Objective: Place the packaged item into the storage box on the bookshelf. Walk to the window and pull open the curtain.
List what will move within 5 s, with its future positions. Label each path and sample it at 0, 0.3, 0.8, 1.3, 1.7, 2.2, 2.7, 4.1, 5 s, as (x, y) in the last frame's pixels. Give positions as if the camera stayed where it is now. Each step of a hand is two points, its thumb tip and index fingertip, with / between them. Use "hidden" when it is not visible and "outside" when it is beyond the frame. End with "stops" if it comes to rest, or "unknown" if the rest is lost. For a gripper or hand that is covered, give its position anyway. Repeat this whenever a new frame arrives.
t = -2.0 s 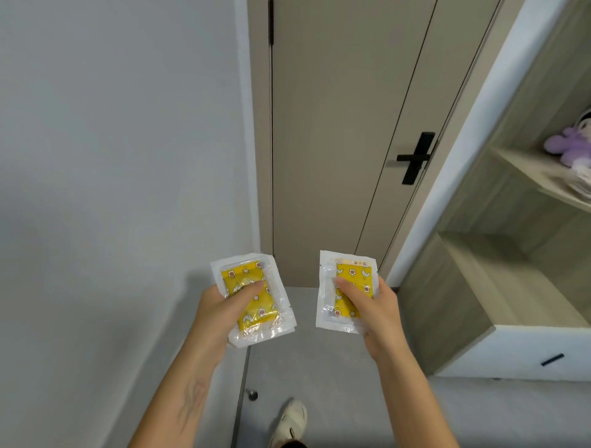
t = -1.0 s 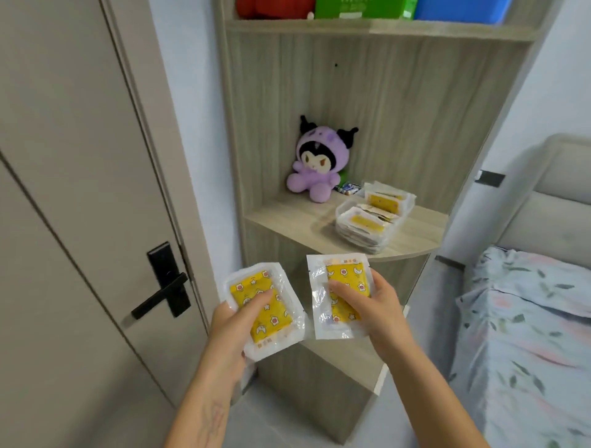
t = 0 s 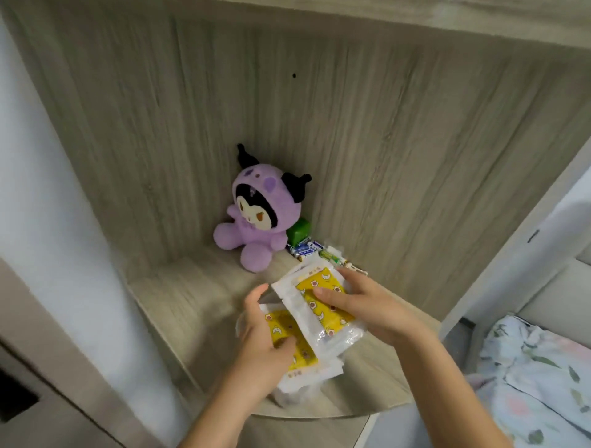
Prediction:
yellow patterned packets in white wrappers: (294, 347) (289, 341) (285, 347) (290, 349) (291, 348) (289, 344) (281, 355) hidden hidden
yellow patterned packets in white wrappers: (320, 306) (320, 306) (314, 316) (316, 308) (315, 304) (320, 307) (314, 316) hidden hidden
left hand: (291, 340)/(277, 277) (292, 323)/(277, 301) (298, 357)/(275, 315) (306, 368)/(286, 324) (304, 369)/(283, 324) (304, 346)/(288, 325) (273, 350)/(272, 352) unknown
right hand: (315, 291)/(316, 276) (307, 296)/(313, 275) (317, 302)/(318, 279) (305, 321)/(303, 291) (327, 311)/(308, 285) (326, 319)/(317, 293) (355, 366)/(354, 358) unknown

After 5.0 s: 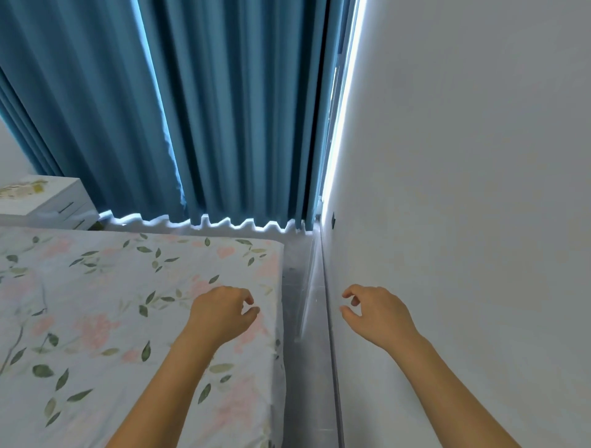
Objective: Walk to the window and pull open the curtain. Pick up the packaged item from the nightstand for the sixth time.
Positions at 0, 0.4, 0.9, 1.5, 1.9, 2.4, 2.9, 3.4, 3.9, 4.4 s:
left hand: (262, 302)/(254, 295) (275, 230)/(271, 225) (294, 147)/(292, 149) (285, 126)/(283, 127) (264, 109)/(261, 111) (231, 111)/(226, 113) (174, 112)/(169, 116) (103, 118)/(100, 122) (48, 120)/(45, 125) outside
right hand: (341, 301)/(341, 289) (327, 226)/(328, 222) (326, 148)/(326, 147) (311, 128)/(310, 125) (288, 108)/(288, 105) (249, 101)/(245, 99) (189, 105)/(182, 104) (121, 105)/(112, 103) (69, 113)/(66, 116) (22, 139)/(20, 142)

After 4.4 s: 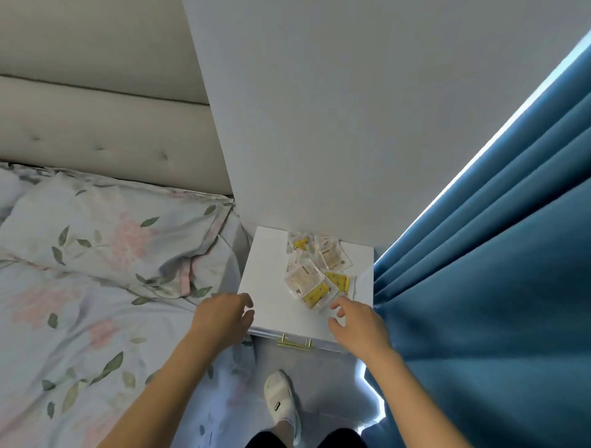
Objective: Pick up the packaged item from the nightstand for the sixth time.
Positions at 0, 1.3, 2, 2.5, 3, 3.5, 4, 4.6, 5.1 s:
bunch of packets with beige printed backs: (304, 279) (300, 298) (296, 285) (287, 290) (278, 289) (274, 297) (269, 300) (232, 322) outside
bunch of yellow patterned packets: (338, 283) (338, 283) (338, 283) (333, 283) (321, 282) (325, 296) (321, 296) (309, 286) outside
left hand: (252, 304)/(254, 297) (289, 293)/(285, 298) (297, 285)/(299, 279) (290, 289)/(291, 288) (281, 286)/(282, 285) (276, 294)/(279, 293) (271, 297)/(273, 295) (242, 318)/(238, 312) outside
right hand: (331, 313)/(331, 304) (312, 300)/(315, 294) (305, 273)/(299, 273) (328, 291)/(335, 271) (319, 278)/(323, 279) (321, 298)/(322, 287) (315, 293)/(314, 290) (300, 283)/(299, 278) outside

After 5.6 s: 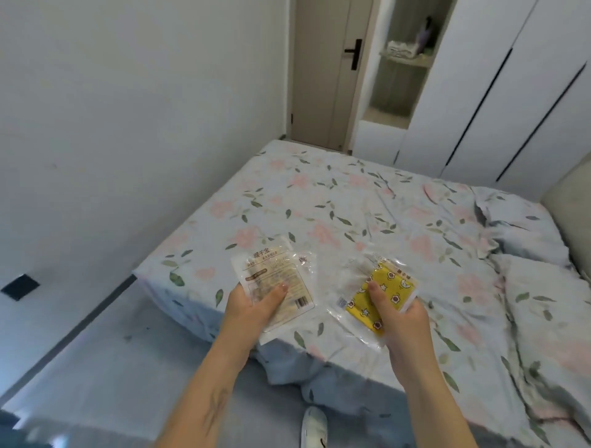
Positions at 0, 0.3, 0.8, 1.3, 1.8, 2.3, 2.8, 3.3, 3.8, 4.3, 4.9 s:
bunch of packets with beige printed backs: (275, 286) (221, 236) (162, 168) (23, 139) (9, 102) (92, 78) (153, 56) (193, 52) (222, 35) (238, 41) (282, 36)
bunch of yellow patterned packets: (377, 297) (305, 223) (223, 153) (88, 123) (74, 96) (134, 80) (180, 57) (217, 57) (243, 46) (263, 44) (298, 35)
left hand: (286, 285)/(286, 276) (229, 233)/(228, 227) (168, 163)/(166, 164) (31, 137)/(28, 132) (15, 100)/(15, 95) (95, 76)/(97, 74) (156, 56)/(157, 54) (195, 50)/(196, 50) (224, 35)/(225, 33) (240, 40)/(241, 38) (284, 35)/(284, 34)
right hand: (370, 283)/(372, 279) (306, 222)/(307, 221) (226, 160)/(227, 160) (101, 129)/(103, 130) (89, 102)/(92, 102) (144, 84)/(149, 87) (188, 62)/(190, 62) (222, 60)/(225, 61) (246, 48)/(249, 51) (266, 46)/(268, 48) (300, 36)/(301, 38)

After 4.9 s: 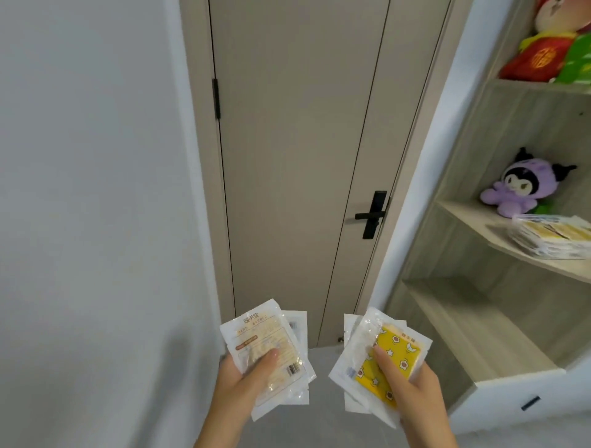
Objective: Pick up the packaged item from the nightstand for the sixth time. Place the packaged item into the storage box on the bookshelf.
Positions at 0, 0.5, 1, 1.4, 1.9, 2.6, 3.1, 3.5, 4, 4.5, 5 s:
bunch of packets with beige printed backs: (268, 357) (362, 241) (449, 213) (512, 214) (538, 223) (543, 229) (546, 225) (544, 227) (540, 225) (544, 228) (546, 218)
bunch of yellow patterned packets: (381, 365) (430, 258) (504, 227) outside (568, 229) stops
left hand: (279, 354)/(272, 336) (369, 242)/(370, 236) (457, 213)/(457, 209) (512, 209)/(514, 207) (543, 232)/(544, 215) (541, 228)/(547, 220) (532, 228)/(556, 217) (550, 227)/(553, 227) (558, 235)/(553, 238) (546, 235)/(545, 227) (564, 222)/(560, 227)
right hand: (374, 349)/(376, 348) (430, 252)/(426, 253) (506, 224)/(507, 223) outside (561, 222)/(572, 220) (564, 224)/(568, 218) (553, 221)/(554, 216) (548, 230)/(552, 227) (549, 229)/(545, 222) (548, 221)/(550, 226) outside

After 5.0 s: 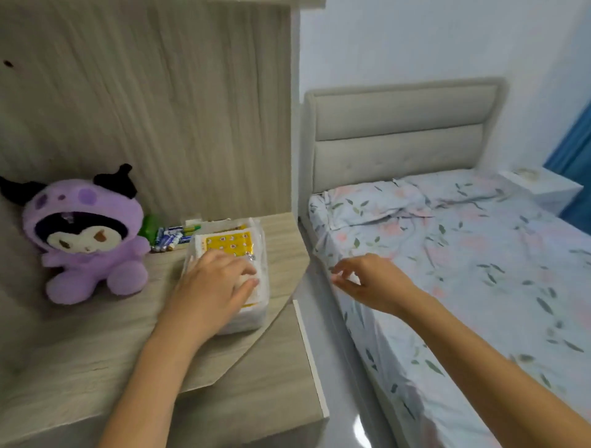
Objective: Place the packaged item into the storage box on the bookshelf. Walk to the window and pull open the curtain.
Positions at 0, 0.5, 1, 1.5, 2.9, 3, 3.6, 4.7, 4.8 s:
left hand: (259, 277)/(253, 278) (557, 403)/(547, 400) outside unknown
right hand: (329, 274)/(331, 271) outside unknown

